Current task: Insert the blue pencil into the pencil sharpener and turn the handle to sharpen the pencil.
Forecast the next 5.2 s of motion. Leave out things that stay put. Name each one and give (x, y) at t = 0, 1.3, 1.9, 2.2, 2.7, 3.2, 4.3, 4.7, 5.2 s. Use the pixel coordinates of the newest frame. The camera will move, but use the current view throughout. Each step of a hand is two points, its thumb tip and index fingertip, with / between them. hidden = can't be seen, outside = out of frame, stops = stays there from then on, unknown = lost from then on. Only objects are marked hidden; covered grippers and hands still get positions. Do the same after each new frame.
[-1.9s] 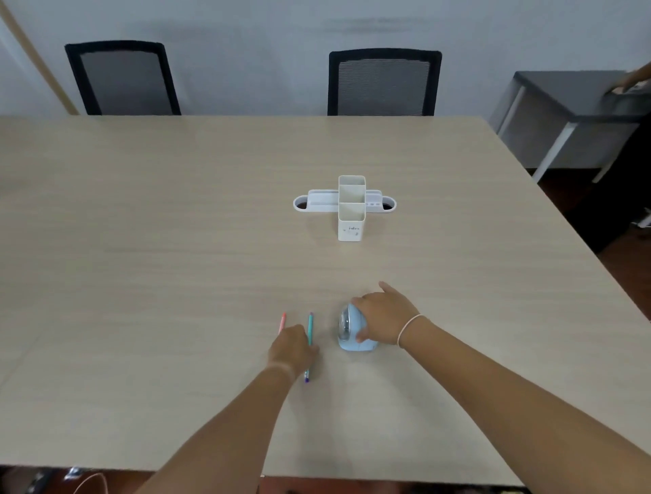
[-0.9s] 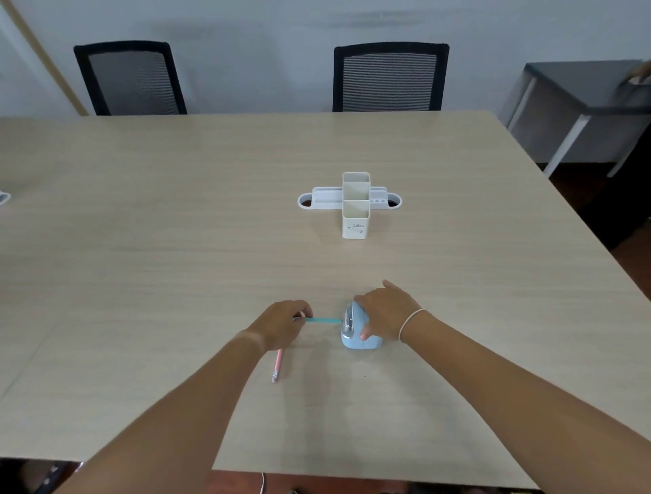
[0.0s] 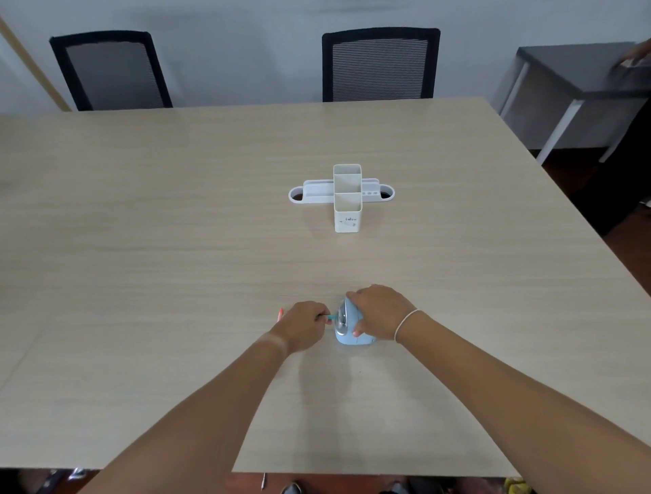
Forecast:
blue pencil: (331, 318) (309, 319) stops
light blue hand-crank pencil sharpener: (356, 322) (374, 316) stops
left hand: (317, 316)/(329, 327) (382, 339)/(377, 291) (370, 334)/(364, 300) (374, 335)/(366, 302) stops
right hand: (353, 328)/(356, 304) (401, 310)/(387, 294) (397, 334)/(402, 346) (394, 288)/(389, 293) (405, 315)/(395, 318) (407, 324)/(395, 329) (403, 317)/(393, 322) (395, 331)/(395, 344) (396, 326)/(394, 336)

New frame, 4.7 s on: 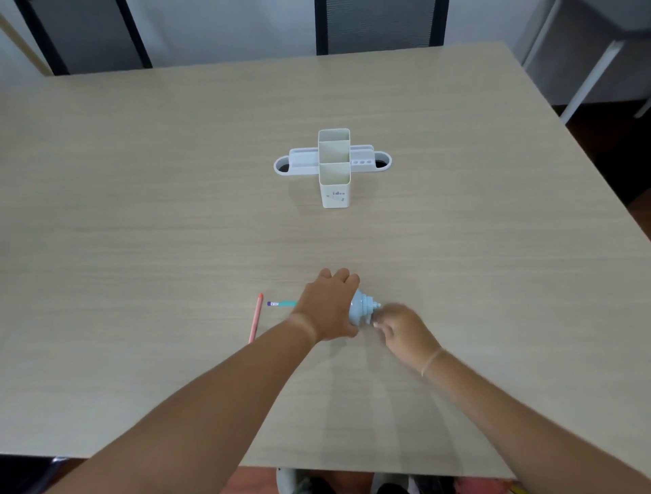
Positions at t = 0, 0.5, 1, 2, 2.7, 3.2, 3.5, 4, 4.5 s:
right hand: (379, 319)/(381, 332) (382, 312)/(380, 323) (383, 296)/(376, 302) (385, 291)/(375, 294) (385, 290)/(374, 290) (383, 321)/(374, 322) (380, 292)/(372, 298) (381, 295)/(375, 301) (383, 298)/(374, 297)

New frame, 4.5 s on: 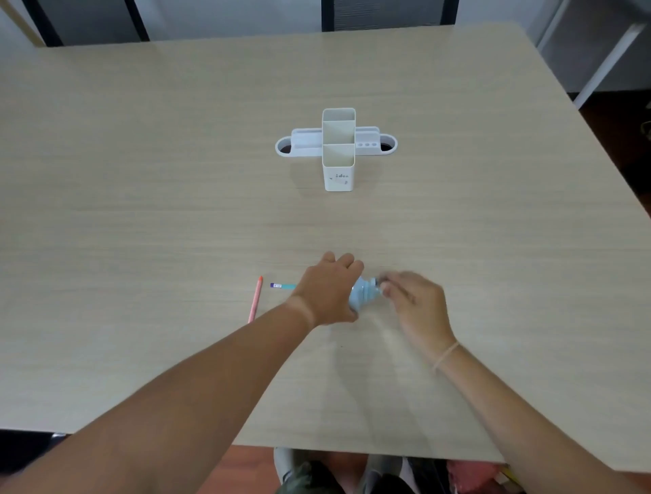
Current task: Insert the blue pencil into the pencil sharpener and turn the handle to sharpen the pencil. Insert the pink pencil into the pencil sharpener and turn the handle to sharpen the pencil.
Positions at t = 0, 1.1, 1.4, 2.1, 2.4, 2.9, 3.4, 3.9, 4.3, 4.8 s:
blue pencil: (290, 286) (290, 286) (290, 286) (290, 286) (290, 286) (290, 286) (302, 289) (291, 291) (262, 275) (275, 305)
light blue hand-crank pencil sharpener: (357, 292) (357, 294) (357, 294) (357, 293) (349, 291) (334, 298) stops
left hand: (354, 313)/(352, 278) (354, 314)/(351, 278) (354, 314)/(351, 277) (359, 320)/(355, 272) (358, 312)/(362, 242) (300, 298)/(306, 267) (300, 284)/(289, 295) (277, 285)/(278, 288) (254, 279)/(257, 275) (277, 309)/(277, 311)
right hand: (386, 285)/(377, 284) (384, 264)/(375, 266) (380, 310)/(386, 324) (388, 274)/(377, 272) (384, 270)/(383, 253) (316, 307)/(321, 262) (323, 303)/(328, 273) (322, 302)/(327, 276) stops

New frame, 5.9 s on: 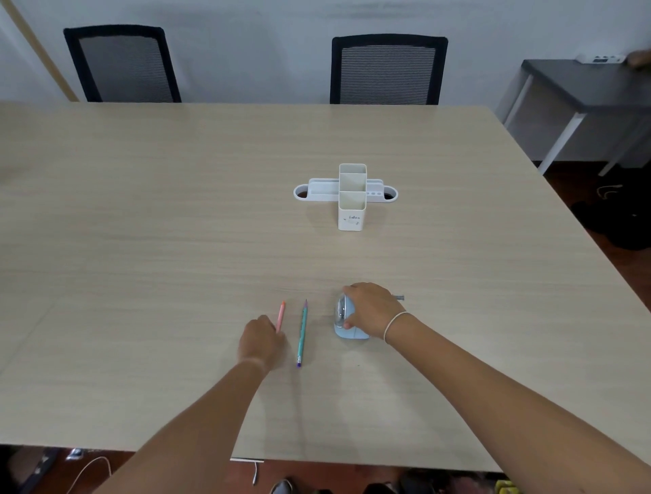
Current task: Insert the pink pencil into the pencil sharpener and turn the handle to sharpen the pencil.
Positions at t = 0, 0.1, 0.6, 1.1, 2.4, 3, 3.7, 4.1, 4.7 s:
pink pencil: (279, 326) (280, 327) (301, 311) (316, 306) (326, 295) stops
light blue hand-crank pencil sharpener: (352, 317) (353, 317) (352, 317) (352, 317) (360, 314) (372, 312) stops
left hand: (274, 335)/(274, 336) (273, 336)/(274, 337) (290, 312)/(296, 313) (307, 303)/(312, 306) (339, 283)/(344, 269) (370, 330)/(365, 297) stops
right hand: (344, 322)/(349, 300) (344, 322)/(349, 301) (344, 320)/(348, 298) (345, 321)/(349, 301) (388, 275)/(383, 264) (395, 320)/(393, 323) (396, 298)/(390, 298) (402, 337)/(394, 345) (402, 310)/(394, 315)

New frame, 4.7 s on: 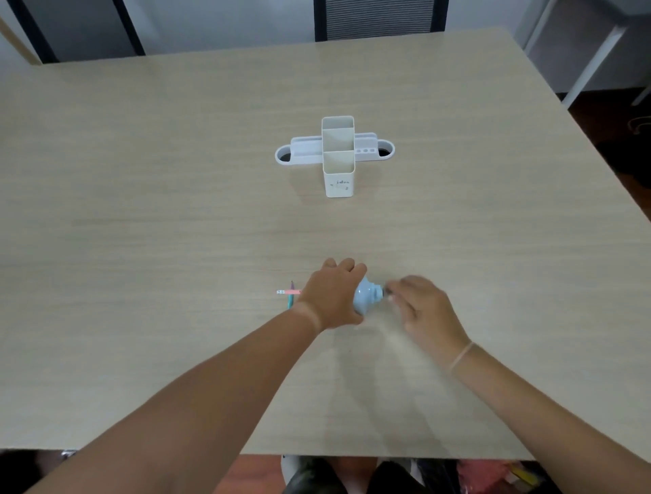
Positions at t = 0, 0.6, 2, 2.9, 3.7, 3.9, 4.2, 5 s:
right hand: (394, 294)/(385, 298) (393, 271)/(383, 272) (390, 321)/(384, 328) (383, 267)/(375, 270) (385, 316)/(382, 325) (388, 296)/(377, 296) (384, 291)/(376, 298) (387, 270)/(377, 269)

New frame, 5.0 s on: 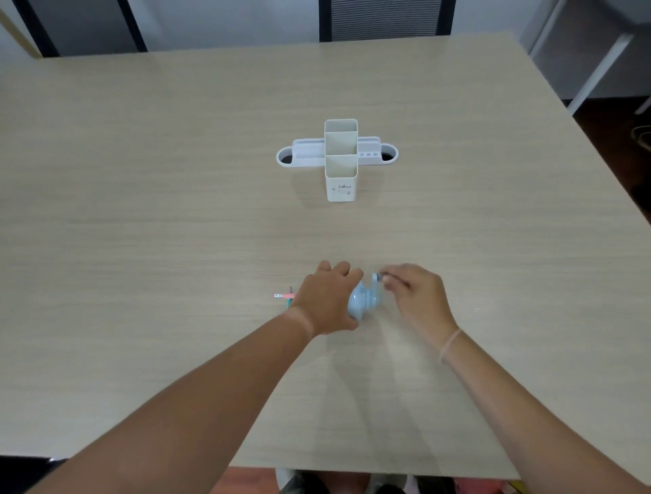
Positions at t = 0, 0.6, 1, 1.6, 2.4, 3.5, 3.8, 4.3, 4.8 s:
pink pencil: (290, 295) (290, 295) (290, 295) (290, 295) (290, 295) (235, 290) (251, 319) (257, 332) (259, 333)
light blue hand-crank pencil sharpener: (357, 299) (357, 300) (357, 299) (358, 298) (333, 308) stops
left hand: (354, 320)/(352, 285) (355, 321)/(353, 283) (354, 320)/(355, 281) (365, 325)/(364, 269) (303, 296)/(306, 275) (221, 287)/(225, 289) (254, 322)/(258, 326) (257, 336)/(262, 335) (262, 336)/(265, 333)
right hand: (388, 279)/(379, 277) (387, 266)/(377, 267) (388, 329)/(382, 336) (392, 276)/(382, 272) (316, 309)/(317, 269) (324, 305)/(325, 282) (321, 308)/(325, 288) (322, 309)/(327, 290) (321, 309)/(323, 283)

